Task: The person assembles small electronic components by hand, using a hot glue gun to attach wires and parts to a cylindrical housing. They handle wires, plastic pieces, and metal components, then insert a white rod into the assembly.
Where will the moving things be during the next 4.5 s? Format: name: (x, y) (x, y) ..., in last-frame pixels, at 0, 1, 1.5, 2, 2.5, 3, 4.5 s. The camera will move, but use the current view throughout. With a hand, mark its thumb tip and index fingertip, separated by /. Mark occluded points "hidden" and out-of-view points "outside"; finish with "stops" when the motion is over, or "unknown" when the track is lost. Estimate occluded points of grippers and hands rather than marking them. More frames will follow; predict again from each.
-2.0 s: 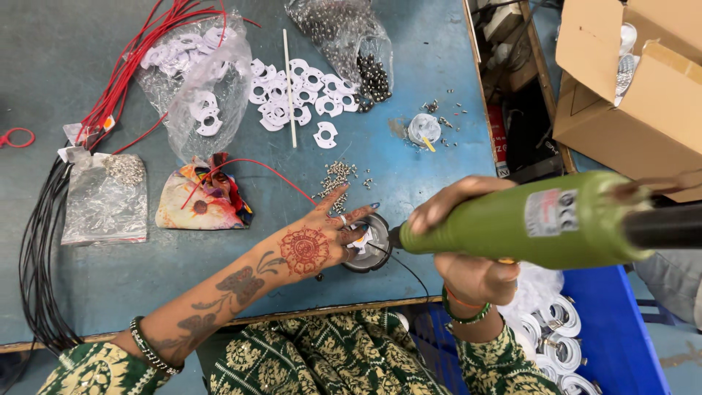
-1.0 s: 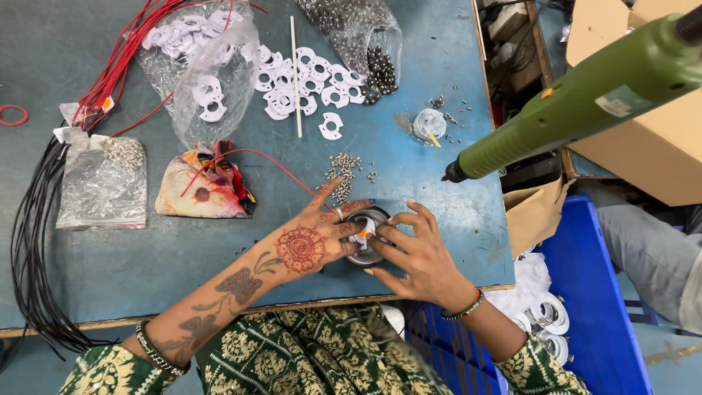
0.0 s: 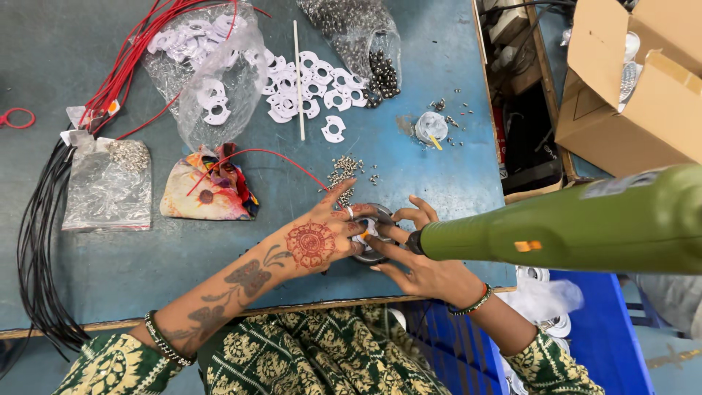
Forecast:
green electric screwdriver: (565, 225) (613, 101) (609, 176) (600, 213) (592, 225) (497, 221) (489, 246)
left hand: (341, 248)/(356, 252) (339, 245)/(357, 253) (343, 245)/(347, 248) (348, 249)/(358, 250) (338, 245)/(353, 245) (342, 239)/(336, 247) (338, 248)/(336, 251)
right hand: (375, 271)/(366, 241) (571, 139)/(612, 86) outside/(580, 176) (645, 309)/(577, 175) (639, 317)/(519, 218) (504, 278)/(448, 208) (495, 297)/(440, 233)

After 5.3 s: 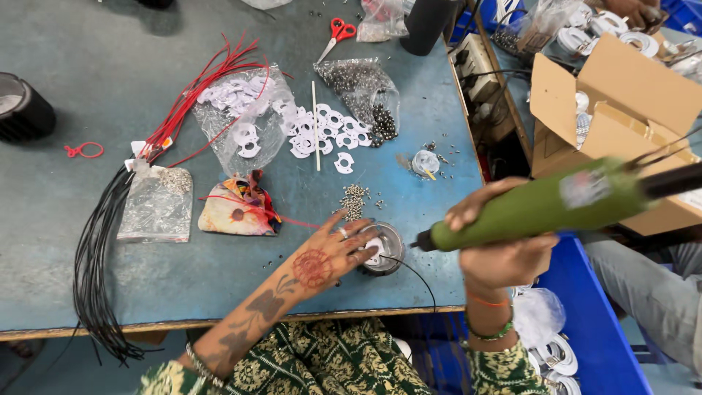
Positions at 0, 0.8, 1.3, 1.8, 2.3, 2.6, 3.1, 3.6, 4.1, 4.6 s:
green electric screwdriver: (532, 208) (548, 123) (548, 123) (548, 123) (548, 123) (548, 123) (548, 123) (531, 107) (567, 155) (572, 172)
left hand: (342, 262)/(373, 249) (372, 280)/(353, 233) (376, 276)/(355, 239) (376, 276)/(354, 239) (377, 278)/(354, 239) (376, 278)/(353, 240) (358, 278)/(352, 229) (328, 210)/(325, 204) (305, 231)/(302, 226) (337, 286)/(333, 282)
right hand: (553, 246)/(497, 193) (377, 245)/(390, 219) (364, 248)/(371, 224) (365, 249)/(372, 225) (366, 246)/(374, 223) (367, 246)/(374, 225) (444, 201)/(481, 187) (474, 122)/(544, 92) (562, 169)/(601, 147) (629, 195)/(587, 131)

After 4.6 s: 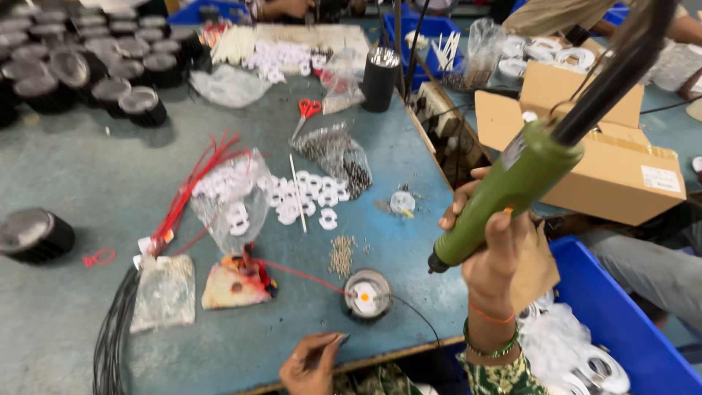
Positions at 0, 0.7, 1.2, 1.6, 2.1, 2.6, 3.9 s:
green electric screwdriver: (502, 195) (524, 239) (521, 247) (523, 249) (442, 243) (425, 246) (385, 185)
black cylindrical housing with LED: (366, 295) (366, 295) (366, 295) (366, 295) (366, 295) (361, 300) (358, 319)
left hand: (337, 338)/(332, 335) (378, 334)/(352, 330) (382, 332)/(366, 330) (385, 322)/(363, 313) (374, 330)/(321, 299) (381, 316)/(336, 276) (377, 325)/(342, 286)
right hand: (508, 217)/(482, 168) (575, 264)/(453, 253) (565, 267)/(448, 256) (559, 270)/(448, 249) (445, 263)/(392, 237) (419, 266)/(374, 241) (306, 296)/(302, 249)

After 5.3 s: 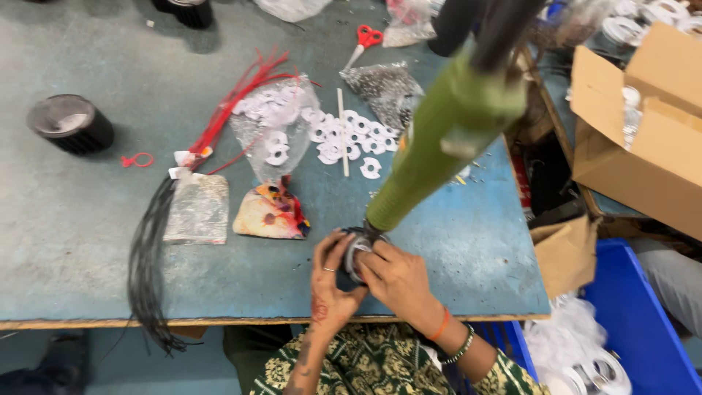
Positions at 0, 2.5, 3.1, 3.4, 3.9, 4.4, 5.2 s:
black cylindrical housing with LED: (360, 256) (397, 253) (396, 249) (383, 243) (391, 255) (387, 258) (383, 254)
black lead wire: hidden hidden hidden hidden (460, 286) (518, 292) (399, 254)
right hand: (365, 264)/(363, 259) (385, 289)/(392, 231) (379, 289)/(396, 227) (399, 281)/(402, 239) (557, 331)/(527, 323) (543, 307)/(521, 288) (395, 258)/(394, 247)

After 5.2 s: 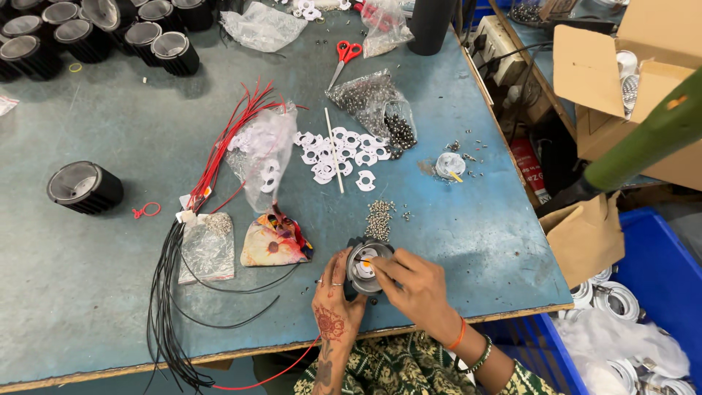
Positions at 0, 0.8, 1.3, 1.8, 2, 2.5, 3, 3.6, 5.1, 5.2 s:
black cylindrical housing with LED: (367, 267) (364, 267) (367, 265) (374, 265) (379, 265) (366, 270) (367, 276) stops
black lead wire: (378, 267) (431, 266) (427, 269) (344, 273) (315, 274) (308, 310) hidden hidden hidden hidden
left hand: (363, 291)/(347, 249) (366, 291)/(352, 249) (354, 295)/(350, 252) (338, 275)/(342, 269) (283, 292)/(289, 289) (261, 351)/(243, 300) (364, 301)/(349, 252) (353, 309)/(354, 280) (351, 298)/(348, 270) (343, 303)/(342, 272)
right hand: (376, 270)/(373, 260) (373, 275)/(368, 268) (378, 267)/(372, 243) (390, 265)/(378, 238) (395, 265)/(385, 232) (379, 273)/(369, 243) (375, 282)/(368, 262) (382, 312)/(370, 297) (375, 285)/(372, 246) (370, 284)/(375, 247)

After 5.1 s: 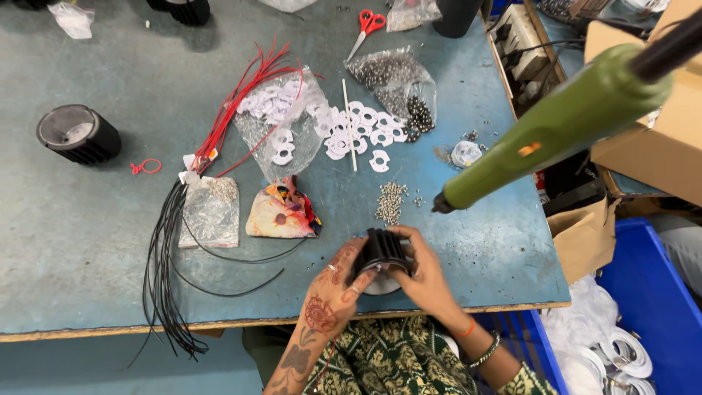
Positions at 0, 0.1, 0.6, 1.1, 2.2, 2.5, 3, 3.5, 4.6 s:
black cylindrical housing with LED: (380, 261) (380, 259) (367, 266) (367, 266) (369, 267) (373, 264) (395, 290) (382, 262) (375, 269)
black lead wire: hidden hidden hidden hidden hidden hidden (364, 220) (395, 198) (397, 203)
red lead wire: (388, 333) (388, 333) (388, 333) (388, 333) (388, 333) (375, 315) (357, 294) (383, 188) (354, 252)
left hand: (363, 279)/(362, 250) (356, 283)/(360, 252) (349, 274)/(339, 239) (345, 276)/(341, 233) (348, 277)/(338, 235) (354, 278)/(341, 235) (364, 307)/(383, 269) (361, 279)/(380, 259) (376, 272)/(372, 239)
right hand: (387, 269)/(388, 229) (383, 266)/(391, 230) (385, 268)/(385, 236) (389, 267)/(384, 235) (375, 285)/(384, 232) (371, 279)/(381, 226) (388, 259)/(373, 259) (396, 222)/(392, 236) (381, 242)/(372, 240)

